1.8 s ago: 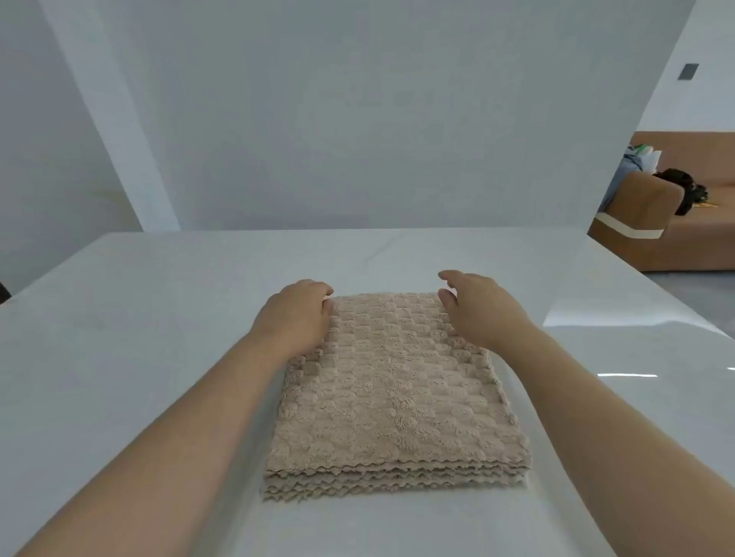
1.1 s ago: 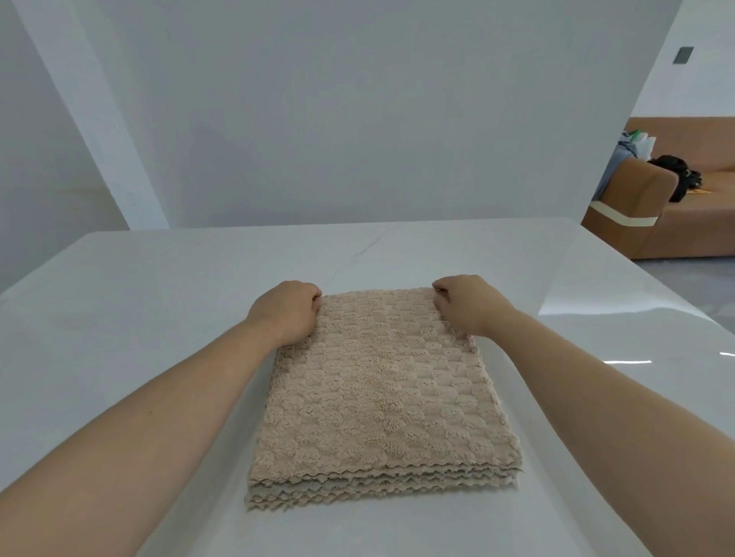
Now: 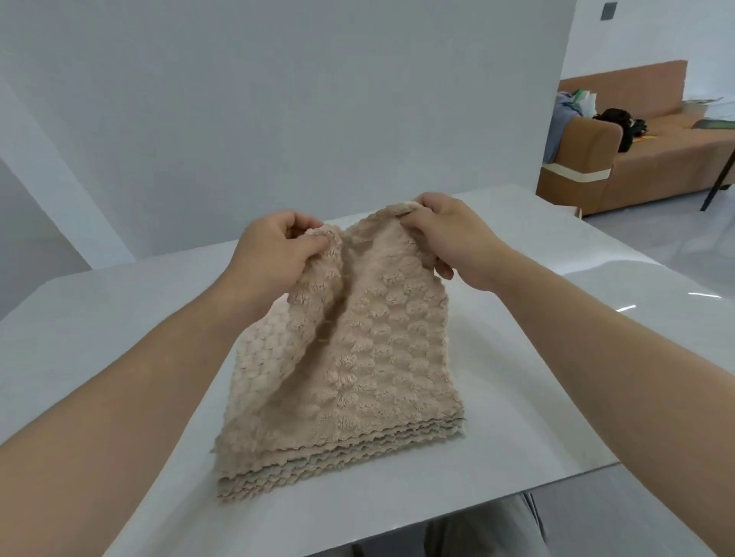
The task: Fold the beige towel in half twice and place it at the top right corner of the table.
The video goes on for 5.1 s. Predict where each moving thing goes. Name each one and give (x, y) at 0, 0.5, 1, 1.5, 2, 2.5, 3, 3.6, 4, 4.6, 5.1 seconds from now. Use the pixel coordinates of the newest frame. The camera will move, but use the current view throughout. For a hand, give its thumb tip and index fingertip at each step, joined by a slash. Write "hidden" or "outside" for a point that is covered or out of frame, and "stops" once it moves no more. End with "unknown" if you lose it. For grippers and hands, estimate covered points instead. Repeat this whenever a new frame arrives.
beige textured towel: (362, 333) (516, 246) (581, 242) (514, 288) (505, 296) (507, 291) (508, 304) (516, 292) (517, 273) stops
left hand: (326, 238)/(326, 232) (435, 164)/(432, 151) (485, 195)/(485, 179) (455, 257)/(457, 255) (448, 261)/(444, 256) (444, 253)/(449, 246) (455, 251)/(457, 246) (456, 244)/(450, 246) (449, 238)/(444, 239) (449, 246)/(438, 256) (461, 236)/(455, 244)
right hand: (406, 215)/(408, 227) (517, 126)/(508, 131) (598, 125)/(605, 129) (546, 217)/(547, 227) (543, 239)/(549, 243) (564, 236)/(560, 239) (548, 237)/(535, 237) (549, 234)/(556, 245) (561, 222)/(569, 243) (561, 224)/(572, 248) (564, 224)/(556, 235)

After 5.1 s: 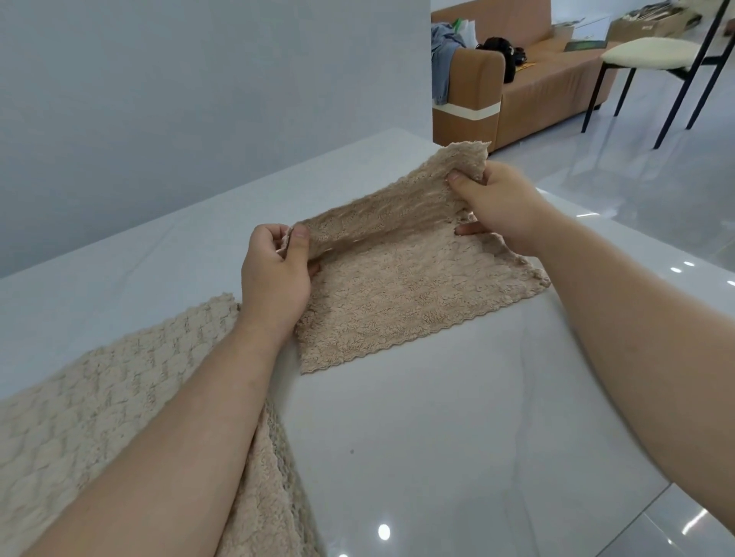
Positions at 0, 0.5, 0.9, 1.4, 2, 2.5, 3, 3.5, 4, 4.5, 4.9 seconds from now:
beige textured towel: (396, 253) (393, 255) (400, 260) (409, 272) (413, 284) (412, 290) (409, 287) (399, 289) (404, 291) (408, 287) (421, 284)
left hand: (303, 217)/(299, 230) (293, 221)/(290, 233) (299, 221)/(294, 223) (324, 246)/(323, 237) (335, 324)/(334, 316) (337, 362)/(339, 353) (353, 356)/(343, 358) (360, 265)/(356, 248) (377, 271)/(358, 246) (354, 270)/(302, 259) (405, 251)/(356, 213)
right hand: (447, 171)/(442, 188) (446, 167)/(440, 187) (458, 187)/(446, 175) (487, 218)/(468, 207) (496, 249)/(469, 225) (506, 274)/(470, 247) (507, 281)/(472, 254) (405, 245)/(389, 238) (401, 264)/(396, 236) (453, 230)/(462, 209) (478, 205)/(505, 208)

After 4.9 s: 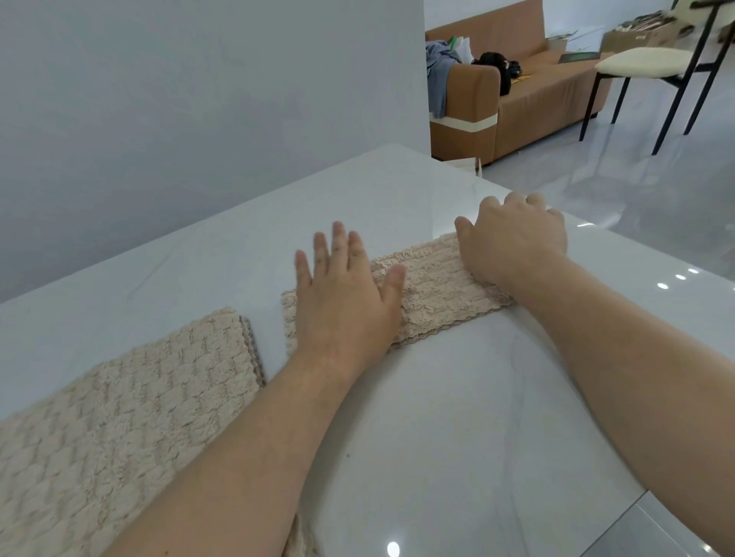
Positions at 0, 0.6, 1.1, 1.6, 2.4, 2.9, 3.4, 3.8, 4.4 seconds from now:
beige textured towel: (413, 293) (407, 293) (432, 272) (419, 298) (371, 316) (368, 316) (368, 275) (335, 259) (352, 263)
left hand: (396, 261)/(350, 227) (463, 316)/(390, 255) (501, 332)/(434, 253) (317, 257)/(324, 247) (335, 251)/(323, 258) (328, 231)/(330, 240) (317, 217)/(322, 201) (277, 193)/(294, 170) (287, 211)/(283, 200)
right hand: (467, 216)/(495, 218) (453, 225)/(484, 235) (422, 184)/(422, 196) (423, 203)/(418, 213) (344, 270)/(365, 270) (337, 269)/(355, 275) (389, 208)/(393, 205) (361, 233)/(373, 239) (374, 188)/(387, 210)

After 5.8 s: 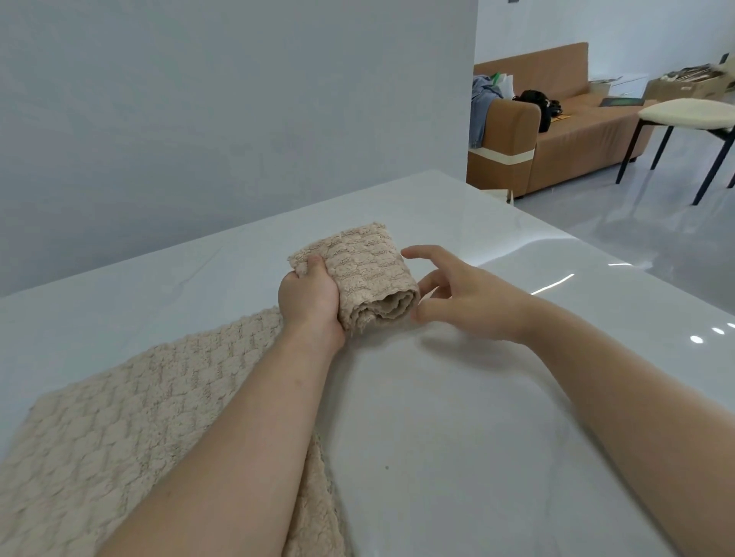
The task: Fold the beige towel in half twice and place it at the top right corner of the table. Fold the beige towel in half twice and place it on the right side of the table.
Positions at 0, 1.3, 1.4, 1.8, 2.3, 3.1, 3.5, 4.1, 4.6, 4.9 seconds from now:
beige textured towel: (362, 273) (380, 295) (380, 294) (384, 296) (379, 286) (417, 209) (413, 211) (421, 214) stops
left hand: (318, 254)/(324, 261) (343, 262)/(305, 265) (345, 268)/(304, 247) (373, 284)/(356, 260) (380, 324)/(367, 296) (413, 228)/(416, 215) (413, 232)/(409, 225) (335, 273)/(346, 277) (110, 371)/(146, 355) (26, 411)/(43, 432)
right hand: (409, 311)/(401, 251) (444, 283)/(410, 261) (436, 275)/(414, 261) (393, 275)/(385, 254) (403, 275)/(408, 258) (448, 198)/(438, 191) (436, 201)/(431, 201) (383, 229)/(376, 237) (282, 320)/(277, 328) (259, 317)/(266, 317)

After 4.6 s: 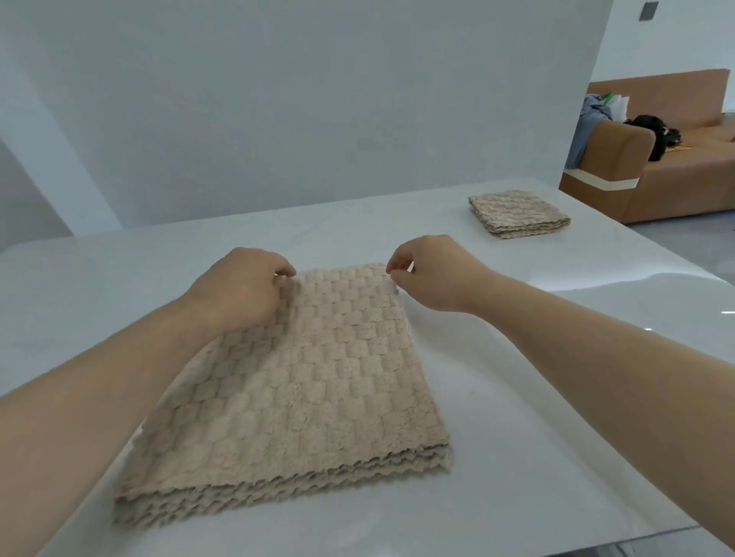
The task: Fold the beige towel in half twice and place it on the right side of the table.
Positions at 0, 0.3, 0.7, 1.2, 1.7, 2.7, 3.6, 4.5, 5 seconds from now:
beige textured towel: (301, 373) (301, 373) (312, 363) (305, 352) (411, 281) (553, 334) (573, 341) (556, 311) (551, 306)
left hand: (272, 276)/(291, 273) (210, 293)/(216, 311) (216, 290)/(221, 292) (230, 232)/(231, 237) (390, 145)/(400, 159) (488, 242)/(497, 246) (498, 306)/(498, 294) (456, 330)/(469, 324) (457, 331)/(467, 323)
right hand: (400, 266)/(391, 274) (378, 263)/(377, 268) (369, 260)/(361, 254) (361, 222)/(350, 226) (473, 178)/(460, 177) (648, 232)/(634, 240) (718, 302)/(707, 297) (678, 352)/(656, 320) (678, 335)/(664, 328)

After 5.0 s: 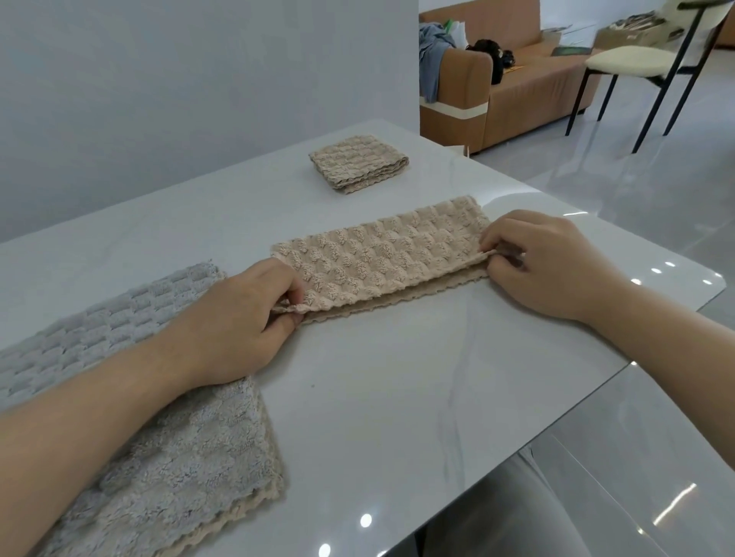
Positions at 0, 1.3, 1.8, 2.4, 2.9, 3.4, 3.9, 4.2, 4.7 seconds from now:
beige textured towel: (388, 258) (386, 259) (397, 256) (388, 260) (388, 260) (397, 253) (394, 248) (378, 239) (329, 269)
left hand: (295, 316)/(297, 306) (308, 312)/(300, 310) (339, 256)/(325, 268) (373, 253)/(352, 225) (345, 263)/(293, 239) (436, 257)/(377, 210) (444, 269)/(376, 220) (455, 288)/(388, 215) (262, 253)/(293, 218)
right hand: (498, 255)/(486, 252) (483, 245)/(484, 250) (476, 233)/(471, 230) (398, 236)/(400, 211) (439, 220)/(449, 213) (467, 201)/(500, 207) (446, 178)/(476, 174) (365, 134)/(378, 97) (311, 201)/(312, 150)

